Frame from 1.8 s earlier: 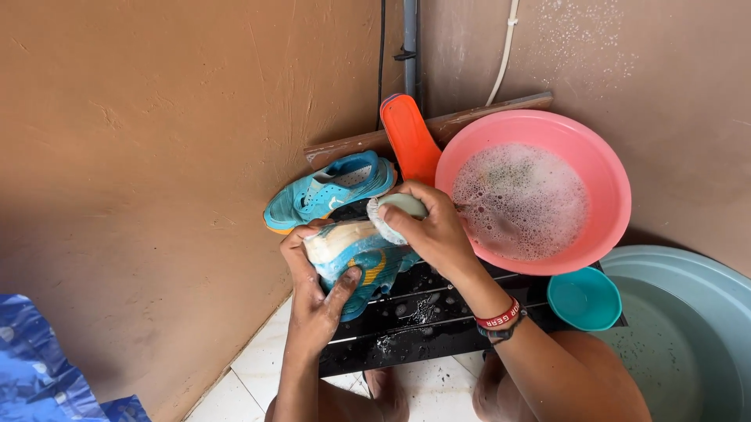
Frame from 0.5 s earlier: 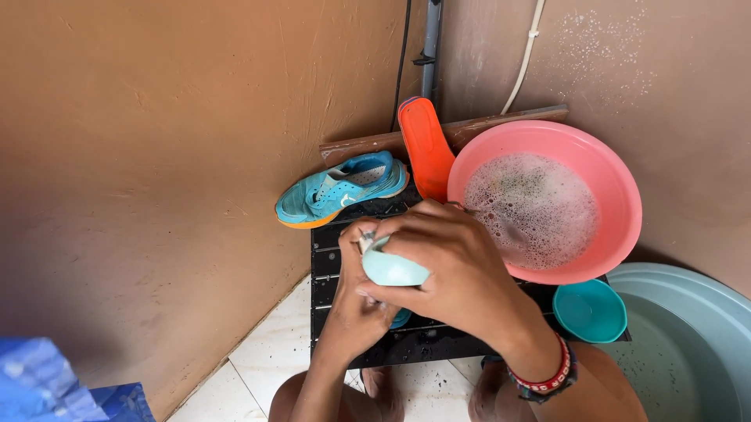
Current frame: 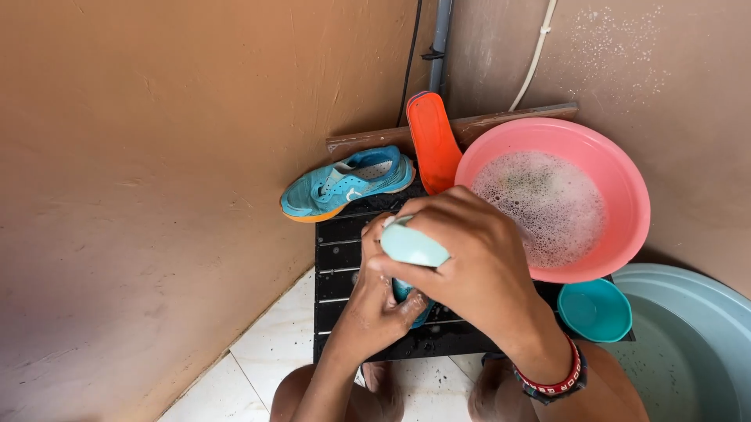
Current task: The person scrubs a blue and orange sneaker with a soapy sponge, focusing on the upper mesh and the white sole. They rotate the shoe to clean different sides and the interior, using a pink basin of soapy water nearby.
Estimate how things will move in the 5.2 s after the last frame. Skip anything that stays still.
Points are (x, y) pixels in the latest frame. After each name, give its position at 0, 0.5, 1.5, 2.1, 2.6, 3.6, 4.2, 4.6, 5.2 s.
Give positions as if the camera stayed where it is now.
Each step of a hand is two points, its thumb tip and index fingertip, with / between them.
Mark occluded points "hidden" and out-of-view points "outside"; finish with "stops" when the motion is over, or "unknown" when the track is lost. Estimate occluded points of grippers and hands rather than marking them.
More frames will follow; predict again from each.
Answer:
blue and orange sneaker: (405, 293) (393, 261) (410, 268) (398, 270) (389, 277) (399, 267) (361, 250) (361, 247) (359, 237)
mint green scrub brush: (413, 244) (430, 221) (436, 209) (420, 215) (411, 233) (421, 214) (403, 227) (406, 228) (414, 211)
left hand: (420, 291)/(397, 219) (384, 293)/(377, 207) (434, 305)/(403, 224) (425, 297)/(391, 224) (422, 295)/(383, 221) (421, 292)/(387, 218) (401, 278)/(356, 203) (399, 272)/(357, 204) (355, 225)/(307, 204)
right hand: (371, 259)/(400, 229) (401, 242)/(404, 216) (402, 222)/(422, 214) (388, 231)/(408, 220) (378, 250)/(405, 223) (387, 231)/(408, 212) (378, 243)/(385, 223) (380, 240)/(384, 224) (395, 205)/(406, 202)

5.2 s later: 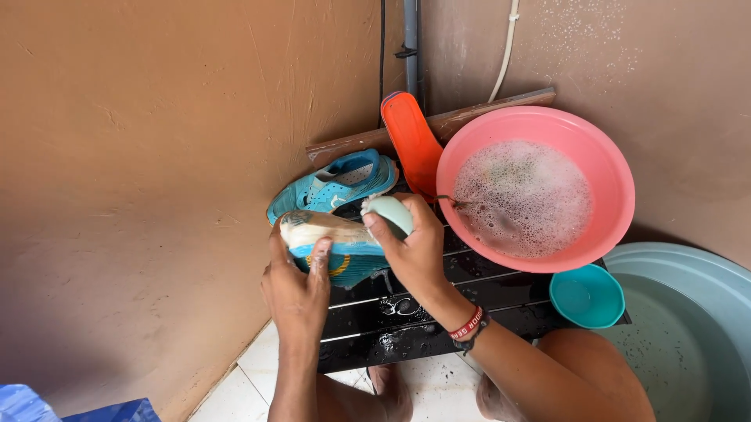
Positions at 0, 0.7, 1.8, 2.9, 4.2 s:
blue and orange sneaker: (338, 246) (331, 243) (353, 250) (359, 246) (361, 246)
mint green scrub brush: (388, 216) (371, 232) (385, 213) (411, 215) (415, 221)
left hand: (331, 235)/(283, 218) (345, 252)/(305, 213) (345, 248)/(313, 223) (334, 247)/(305, 221) (333, 247)/(304, 221)
right hand: (368, 212)/(381, 207) (343, 250)/(362, 224) (363, 222)/(374, 207) (392, 215)/(416, 223) (398, 222)/(427, 230)

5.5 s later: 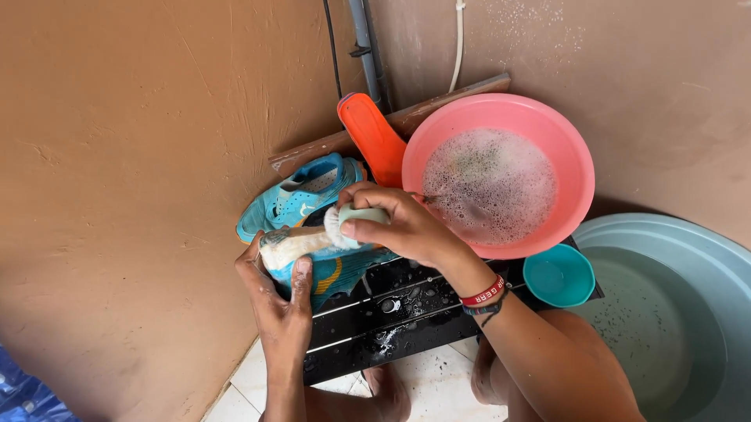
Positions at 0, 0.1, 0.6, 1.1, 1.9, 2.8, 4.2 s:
blue and orange sneaker: (324, 256) (323, 256) (328, 256) (325, 252) (353, 305) (376, 295) (363, 279)
mint green scrub brush: (357, 222) (368, 218) (377, 215) (384, 217) (374, 209) (376, 249) (401, 370)
left hand: (302, 262)/(268, 237) (301, 263)/(267, 238) (304, 260)/(270, 238) (290, 255)/(261, 237) (344, 352)/(323, 312) (340, 253)/(338, 243) (372, 245)/(373, 217)
right hand: (347, 228)/(358, 231) (350, 219)/(354, 221) (356, 219)/(386, 230) (365, 216)/(380, 226) (361, 201)/(369, 210) (359, 257)/(380, 251) (394, 395)/(399, 374)

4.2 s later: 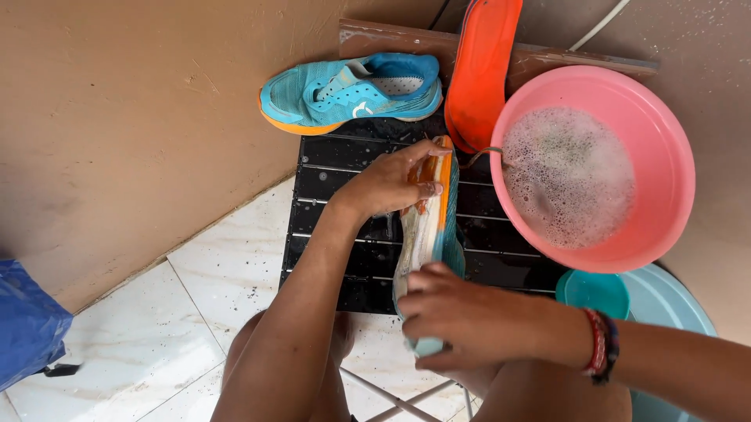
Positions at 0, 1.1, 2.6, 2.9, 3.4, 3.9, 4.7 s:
blue and orange sneaker: (431, 229) (424, 221) (431, 247) (425, 230) (424, 227) (423, 220) (427, 230)
mint green scrub brush: (427, 340) (434, 283) (433, 225) (443, 270) (430, 281) (419, 260) (414, 316)
right hand: (413, 365)/(421, 343) (421, 307)/(424, 282) (421, 237)/(425, 221) (436, 285)/(435, 271) (424, 291)/(423, 274) (409, 269)/(422, 254) (411, 346)/(425, 310)

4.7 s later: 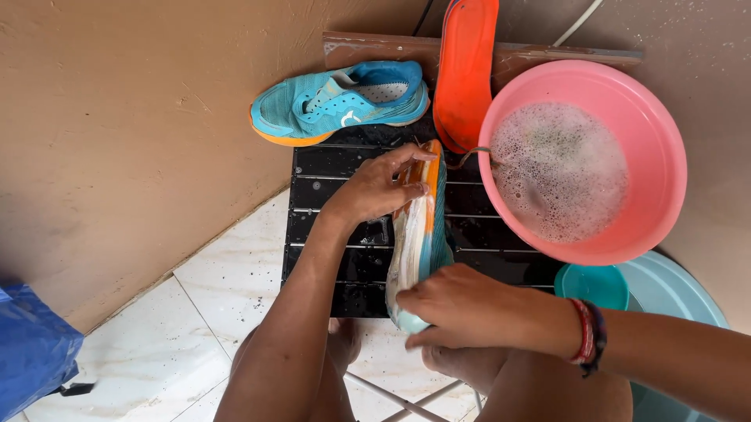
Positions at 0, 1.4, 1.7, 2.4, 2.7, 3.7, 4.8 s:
blue and orange sneaker: (419, 232) (416, 225) (421, 245) (422, 230) (424, 235) (424, 252) (429, 237)
mint green scrub brush: (412, 318) (420, 248) (429, 215) (414, 311) (410, 339) (432, 236) (438, 155)
left hand: (427, 190)/(436, 161) (423, 184)/(434, 158) (420, 183)/(432, 156) (424, 185)/(435, 156) (425, 184)/(436, 155) (424, 189)/(438, 157) (423, 226)/(420, 149)
right hand: (410, 348)/(424, 311) (413, 267)/(418, 239) (415, 231)/(427, 209) (409, 323)/(417, 294) (410, 358)/(410, 335) (425, 245)/(421, 237) (434, 178)/(435, 164)

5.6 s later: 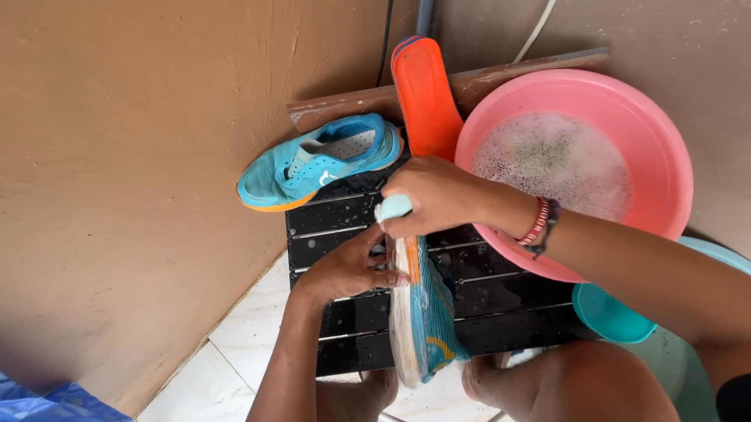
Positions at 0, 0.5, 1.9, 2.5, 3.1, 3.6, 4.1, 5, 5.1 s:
blue and orange sneaker: (420, 291) (419, 303) (429, 331) (420, 346) (392, 322) (380, 329) (390, 272) (383, 257) (379, 255)
mint green scrub brush: (394, 207) (392, 260) (410, 275) (402, 320) (383, 277) (378, 321) (506, 196) (393, 326) (388, 279)
left hand: (409, 281)/(396, 212) (418, 289)/(406, 191) (419, 322)/(397, 243) (394, 336)/(392, 249) (367, 285)/(369, 256) (362, 274)/(360, 253) (362, 235)/(342, 220) (367, 215)/(350, 206) (361, 214)/(347, 204)
right hand: (389, 225)/(393, 216) (376, 279)/(398, 273) (392, 306)/(403, 290) (385, 352)/(409, 322) (366, 300)/(388, 283) (365, 341)/(374, 318) (484, 202)/(520, 213) (395, 350)/(386, 338) (389, 296)/(388, 287)

